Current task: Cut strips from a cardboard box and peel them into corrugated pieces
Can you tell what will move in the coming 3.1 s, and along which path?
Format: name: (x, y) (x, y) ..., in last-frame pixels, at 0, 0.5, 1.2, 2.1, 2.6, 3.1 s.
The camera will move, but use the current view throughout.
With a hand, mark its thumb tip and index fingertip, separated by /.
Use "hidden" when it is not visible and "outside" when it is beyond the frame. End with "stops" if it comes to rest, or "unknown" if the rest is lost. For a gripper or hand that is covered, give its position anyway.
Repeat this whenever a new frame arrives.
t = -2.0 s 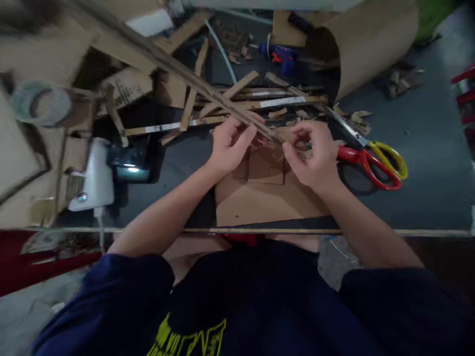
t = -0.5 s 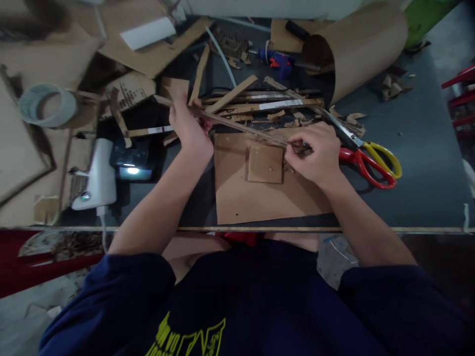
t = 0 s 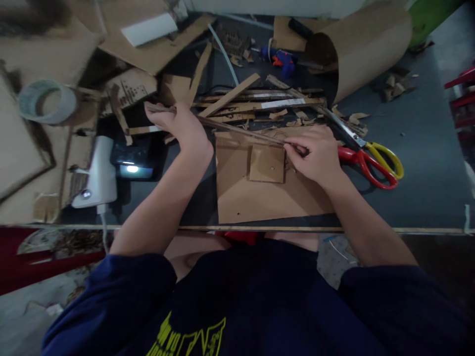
long plain cardboard strip: (223, 126) (238, 138) (234, 148) stops

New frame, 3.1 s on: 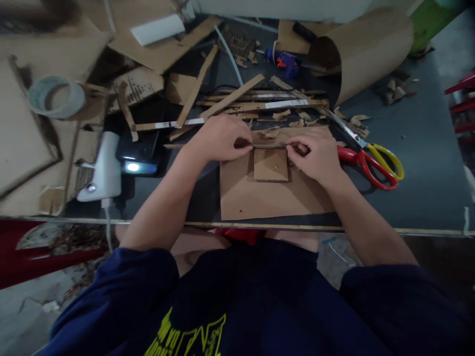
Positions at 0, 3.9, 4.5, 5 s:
long plain cardboard strip: (236, 145) (248, 144) stops
red and yellow scissors: (363, 150) (296, 178) (296, 176) hidden
left hand: (250, 146)/(248, 148) (270, 140)/(270, 147) stops
right hand: (289, 146)/(286, 148) (285, 184)/(293, 201) (282, 180)/(291, 198) unknown

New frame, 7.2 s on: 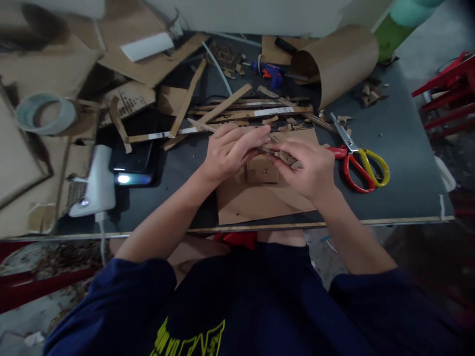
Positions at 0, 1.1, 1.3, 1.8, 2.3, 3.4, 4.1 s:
long plain cardboard strip: (237, 139) (252, 122) (248, 122) (244, 122) (245, 120) hidden hidden
red utility knife: (334, 152) (334, 152) (334, 152) (334, 152) (318, 154) (321, 147) (321, 147)
wide cardboard strip with white label: (263, 112) (263, 112) (263, 112) (263, 112) (259, 110) (241, 112) (219, 80)
narrow cardboard strip with white label: (172, 133) (172, 133) (172, 133) (172, 133) (177, 155) stops
left hand: (263, 153)/(266, 128) (237, 127)/(243, 115) (243, 138)/(248, 139) (223, 122)/(221, 111) (220, 110)/(225, 109) (244, 128)/(247, 127) (242, 117)/(256, 110)
right hand: (275, 158)/(269, 149) (281, 131)/(277, 129) (276, 127)/(271, 120) (275, 133)/(267, 122) (312, 158)/(308, 148) (265, 166)/(269, 173) (262, 166)/(267, 149)

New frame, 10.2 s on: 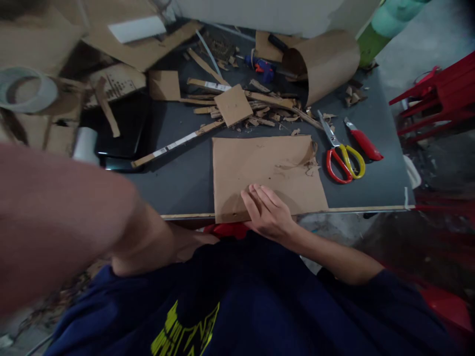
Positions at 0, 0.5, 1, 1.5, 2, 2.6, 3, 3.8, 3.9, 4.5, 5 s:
red and yellow scissors: (338, 152) (338, 152) (338, 152) (340, 151) (339, 147) (331, 180) (315, 193) (291, 177) (293, 179) (293, 179) (289, 175)
large cardboard sheet with printed side: (267, 176) (349, 61) (227, 146) (213, 152) (211, 148) (205, 144) (201, 140) (201, 135) stops
right hand: (240, 219)/(238, 195) outside/(455, 22) (250, 177)/(235, 170) (340, 169)/(347, 156) (337, 165)/(348, 158) (357, 188)/(320, 196) (324, 209)/(306, 211) (287, 191)/(285, 192) (295, 193)/(285, 190) (298, 192)/(286, 192) (274, 193)/(289, 189)

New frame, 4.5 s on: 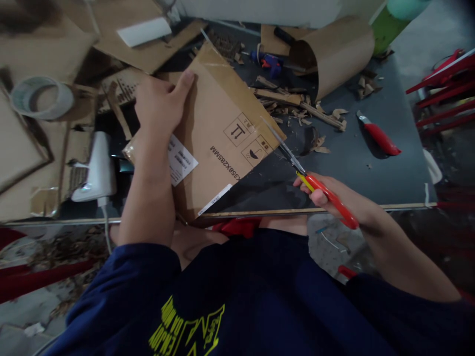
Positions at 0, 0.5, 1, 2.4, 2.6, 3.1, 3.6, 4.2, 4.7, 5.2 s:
red and yellow scissors: (307, 178) (302, 174) (305, 174) (303, 174) (302, 174) (303, 175) (301, 170) (298, 170) (298, 167) (300, 173)
left hand: (190, 72)/(170, 107) (186, 69)/(169, 105) (187, 71)/(174, 107) (184, 68)/(180, 107) (188, 69)/(182, 109) (190, 72)/(182, 110) (195, 72)/(186, 110) (194, 72)/(183, 110) (196, 73)/(184, 110) (196, 71)/(172, 101)
right hand: (311, 192)/(296, 191) (285, 193)/(299, 188) (290, 184)/(309, 192) (292, 183)/(302, 194) (298, 186)/(306, 192) (294, 179)/(311, 194) (284, 177)/(306, 187) (282, 172)/(306, 189) (276, 167)/(305, 186) (284, 178)/(315, 192)

